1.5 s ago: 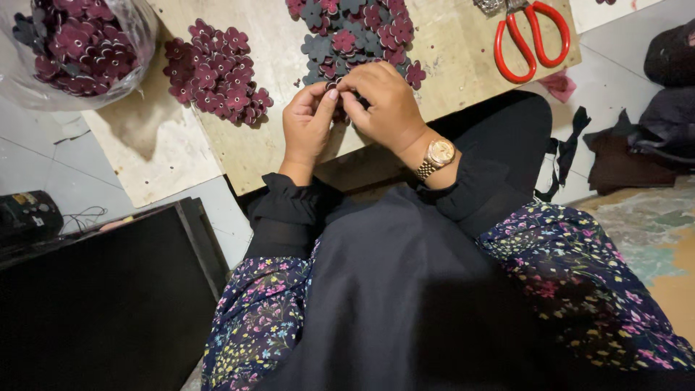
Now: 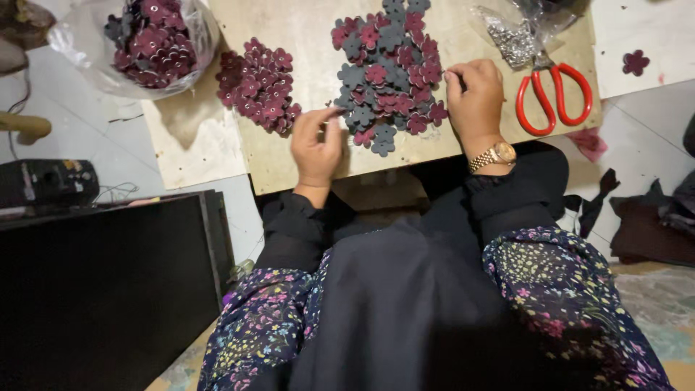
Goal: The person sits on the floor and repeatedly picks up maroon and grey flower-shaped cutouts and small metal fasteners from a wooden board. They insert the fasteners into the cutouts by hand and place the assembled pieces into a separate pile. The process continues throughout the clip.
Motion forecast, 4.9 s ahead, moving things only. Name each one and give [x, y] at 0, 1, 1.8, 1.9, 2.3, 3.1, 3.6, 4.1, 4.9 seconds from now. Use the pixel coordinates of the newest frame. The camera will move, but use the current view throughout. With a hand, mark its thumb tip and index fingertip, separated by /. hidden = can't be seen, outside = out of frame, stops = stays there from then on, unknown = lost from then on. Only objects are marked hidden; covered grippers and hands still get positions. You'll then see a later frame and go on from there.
maroon flower cutout: hidden hidden [383, 90] [383, 96] [390, 105] [394, 116] [385, 124] [252, 117] hidden
left hand: [334, 119]/[332, 109] [369, 47]/[378, 40] [372, 101]/[374, 92] [374, 106]/[375, 96] [380, 115]/[384, 104] [386, 123]/[387, 112] [379, 128]/[380, 120] [257, 117]/[256, 107] [384, 136]/[358, 87]
right hand: [449, 75]/[451, 72] [432, 74]/[435, 71] [391, 103]/[392, 94] [390, 109]/[392, 99] [395, 115]/[402, 99] [399, 123]/[398, 115] [393, 132]/[388, 122] [457, 92]/[459, 82] [398, 108]/[407, 76]

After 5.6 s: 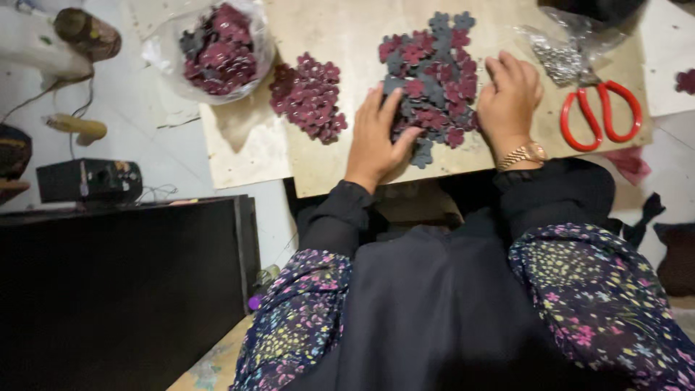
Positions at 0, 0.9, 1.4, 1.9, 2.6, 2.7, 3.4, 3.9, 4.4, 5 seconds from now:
maroon flower cutout: hidden hidden [406, 83] [404, 82] [423, 90] [426, 91] [444, 108] [443, 116] [375, 120] hidden
left hand: [414, 130]/[394, 91] [413, 121]/[403, 93] [399, 96]/[391, 81] [398, 91]/[390, 72] [412, 96]/[408, 80] [414, 99]/[411, 79] [424, 120]/[427, 107] [420, 125]/[422, 116] [357, 122]/[357, 116] [352, 110]/[343, 94]
right hand: [490, 88]/[486, 63] [488, 67]/[490, 63] [484, 74]/[487, 69] [486, 82]/[487, 75] [458, 105]/[456, 100] [452, 104]/[450, 100] [441, 115]/[441, 108] [437, 120]/[449, 104] [453, 120]/[451, 110] [462, 65]/[465, 57]

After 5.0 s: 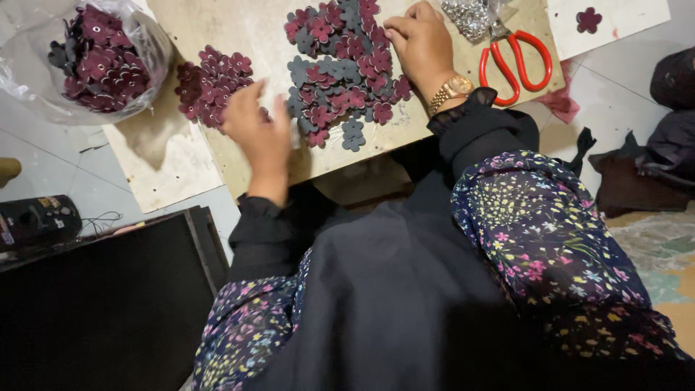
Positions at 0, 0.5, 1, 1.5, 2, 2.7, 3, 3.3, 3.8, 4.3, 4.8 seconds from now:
maroon flower cutout: hidden [344, 53] [347, 60] [354, 70] [353, 88] [317, 119] [228, 123] hidden hidden hidden hidden
left hand: [278, 98]/[265, 82] [356, 54]/[344, 51] [339, 70]/[339, 57] [350, 81]/[351, 70] [348, 96]/[351, 89] [314, 128]/[313, 120] [238, 121]/[228, 117] [296, 122]/[275, 100] [355, 105]/[319, 70] [340, 59]/[317, 60] [326, 69]/[316, 54]
right hand: [386, 32]/[387, 23] [385, 42]/[386, 37] [365, 70]/[368, 64] [366, 80]/[366, 70] [362, 98]/[364, 92] [356, 114]/[350, 108] [411, 62]/[408, 52] [395, 67]/[397, 48] [401, 51]/[403, 48] [426, 45]/[430, 41] [417, 43]/[422, 39]

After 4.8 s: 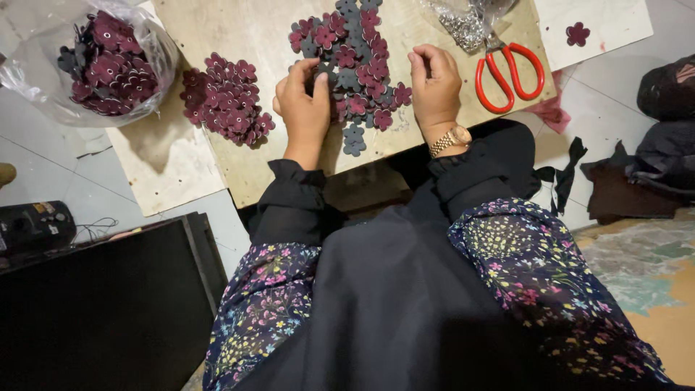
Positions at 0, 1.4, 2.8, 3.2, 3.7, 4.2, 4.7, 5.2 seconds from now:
maroon flower cutout: [323, 74] [339, 86] [352, 99] [362, 103] [279, 127] [228, 136] hidden hidden
left hand: [325, 79]/[316, 64] [344, 91]/[344, 81] [344, 106]/[348, 102] [354, 112]/[358, 103] [280, 130]/[277, 124] [233, 136]/[224, 129] [224, 130]/[208, 123] [355, 147]/[322, 102]
right hand: [414, 54]/[418, 51] [354, 91]/[352, 84] [359, 108]/[360, 102] [363, 107]/[367, 93] [377, 118]/[377, 105] [413, 99]/[423, 80] [418, 97]/[422, 84] [399, 105]/[407, 96]

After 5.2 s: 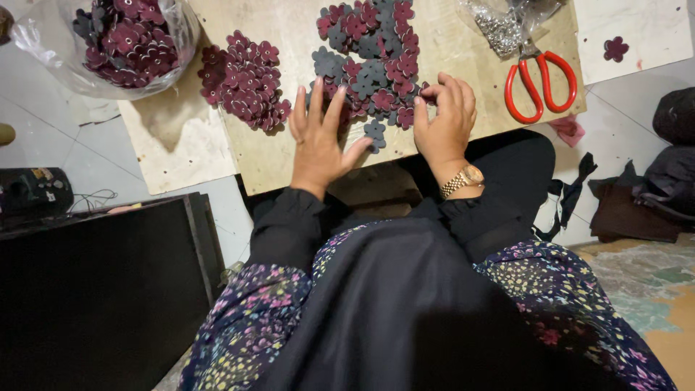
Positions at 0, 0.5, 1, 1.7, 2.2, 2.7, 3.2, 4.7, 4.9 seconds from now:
left hand: [369, 140]/[340, 92] [384, 130]/[347, 68] [387, 124]/[356, 69] [382, 124]/[349, 71] [382, 123]/[351, 71] [388, 122]/[356, 69] [386, 120]/[340, 68] [371, 80]/[382, 75] [376, 83]/[384, 79]
right hand: [417, 102]/[427, 94] [372, 95]/[389, 69] [411, 98]/[406, 87] [415, 86]/[414, 62] [414, 92]/[396, 84] [426, 74]/[428, 53] [421, 72]/[425, 67] [395, 90]/[392, 82] [393, 91]/[391, 82]

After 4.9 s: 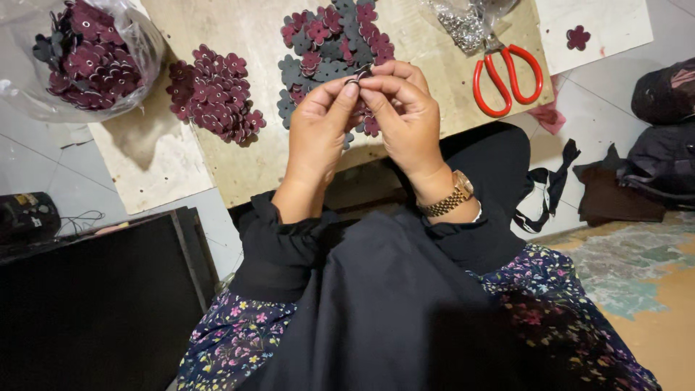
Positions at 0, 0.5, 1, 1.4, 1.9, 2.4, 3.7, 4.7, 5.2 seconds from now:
maroon flower cutout: [359, 76] [365, 83] [374, 86] [368, 84] [372, 86] [369, 85] [357, 107] [209, 122] hidden
maroon flower cutout with dark back: hidden hidden hidden hidden [384, 57] [384, 57] [384, 57] [384, 57] [394, 43]
left hand: [349, 87]/[357, 82] [356, 93]/[364, 83] [360, 98]/[365, 85] [359, 97]/[363, 86] [359, 96]/[364, 87] [356, 96]/[360, 84] [351, 115]/[335, 82] [217, 126]/[191, 104] [346, 146]/[298, 97]
right hand: [367, 94]/[364, 85] [372, 98]/[373, 90] [375, 97]/[387, 76] [373, 102]/[379, 92] [378, 100]/[381, 94] [380, 98]/[380, 92] [363, 114]/[365, 99] [389, 77]/[398, 54] [392, 43]/[393, 34]

